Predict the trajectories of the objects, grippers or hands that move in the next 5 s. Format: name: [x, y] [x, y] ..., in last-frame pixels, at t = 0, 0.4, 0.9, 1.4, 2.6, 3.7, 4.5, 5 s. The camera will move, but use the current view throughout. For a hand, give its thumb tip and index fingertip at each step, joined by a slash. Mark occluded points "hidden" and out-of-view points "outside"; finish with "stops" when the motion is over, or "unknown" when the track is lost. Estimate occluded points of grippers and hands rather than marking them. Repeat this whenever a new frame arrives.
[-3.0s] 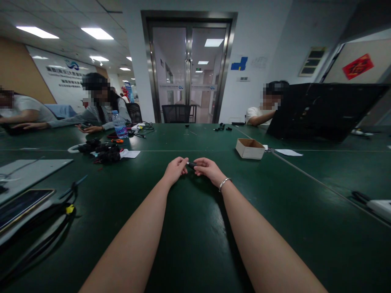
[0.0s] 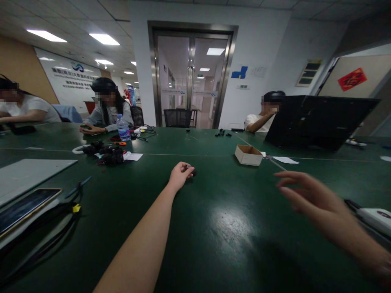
left hand: [194, 167]/[191, 166] [193, 164]/[189, 164] [194, 166]/[191, 167] [192, 164]/[189, 167] [192, 165]/[190, 167] [189, 162]/[187, 172] [187, 161]/[185, 173] [191, 165]/[188, 169]
right hand: [281, 191]/[277, 180] [192, 163]/[190, 166] [194, 165]/[196, 164] [196, 165]/[197, 164] [195, 166]/[196, 165] [194, 167]/[195, 164] stops

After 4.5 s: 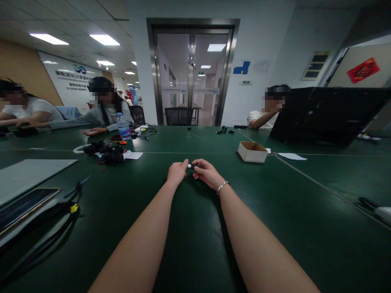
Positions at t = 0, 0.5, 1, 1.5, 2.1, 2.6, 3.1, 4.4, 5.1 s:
left hand: [187, 159]/[186, 171] [191, 162]/[188, 167] [194, 168]/[189, 165] [193, 164]/[188, 171] [191, 163]/[189, 172] [195, 167]/[190, 167] [194, 164]/[191, 166] [186, 159]/[185, 171] [188, 160]/[187, 169]

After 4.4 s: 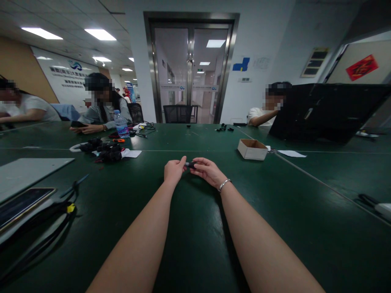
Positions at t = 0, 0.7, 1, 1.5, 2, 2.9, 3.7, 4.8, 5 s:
left hand: [186, 157]/[185, 169] [188, 158]/[187, 167] [192, 162]/[191, 160] [191, 162]/[188, 157] [193, 164]/[191, 160] [192, 161]/[189, 164] [192, 161]/[189, 160] [189, 162]/[190, 159] [189, 163]/[190, 159]
right hand: [193, 166]/[195, 161] [194, 164]/[194, 160] [197, 160]/[197, 159] [199, 159]/[197, 160] [198, 159]/[197, 160] [197, 160]/[197, 160] stops

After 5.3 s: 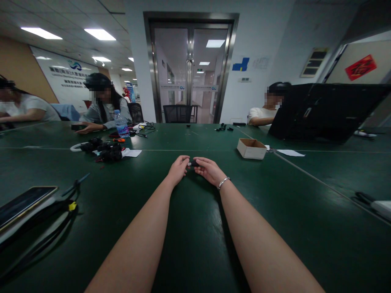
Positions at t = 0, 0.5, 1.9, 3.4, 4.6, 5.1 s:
left hand: [188, 161]/[190, 158] [188, 162]/[191, 158] [189, 162]/[192, 160] [188, 162]/[192, 161] [190, 162]/[191, 160] [190, 158]/[189, 167]

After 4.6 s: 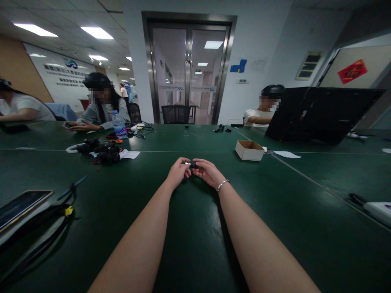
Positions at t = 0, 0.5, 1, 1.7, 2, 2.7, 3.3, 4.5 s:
small black part with metal tip: [192, 164] [193, 165] [193, 166] [192, 168] [191, 168] [191, 169] [192, 168] [127, 200]
left hand: [189, 165]/[190, 162] [189, 160]/[188, 169] [189, 165]/[190, 164] [187, 162]/[187, 169] [187, 162]/[187, 170] [188, 161]/[187, 173] [189, 163]/[188, 168] [129, 192]/[132, 192]
right hand: [196, 164]/[194, 160] [196, 164]/[194, 160] [196, 164]/[195, 161] [194, 166]/[194, 164] [193, 166]/[193, 164] [194, 170]/[194, 165] [195, 168]/[195, 164] [198, 182]/[193, 170]

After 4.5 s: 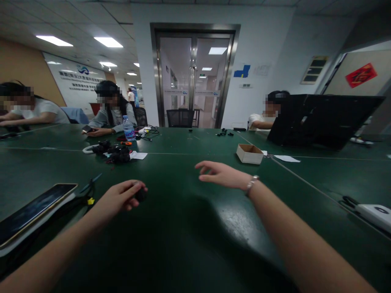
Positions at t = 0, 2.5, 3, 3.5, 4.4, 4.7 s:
small black part with metal tip: [140, 194] [197, 169] stops
right hand: [200, 181]/[195, 170] [193, 171]/[192, 168] [193, 171]/[192, 168] [192, 173]/[192, 168] [193, 175]/[193, 171] [194, 171]/[196, 168]

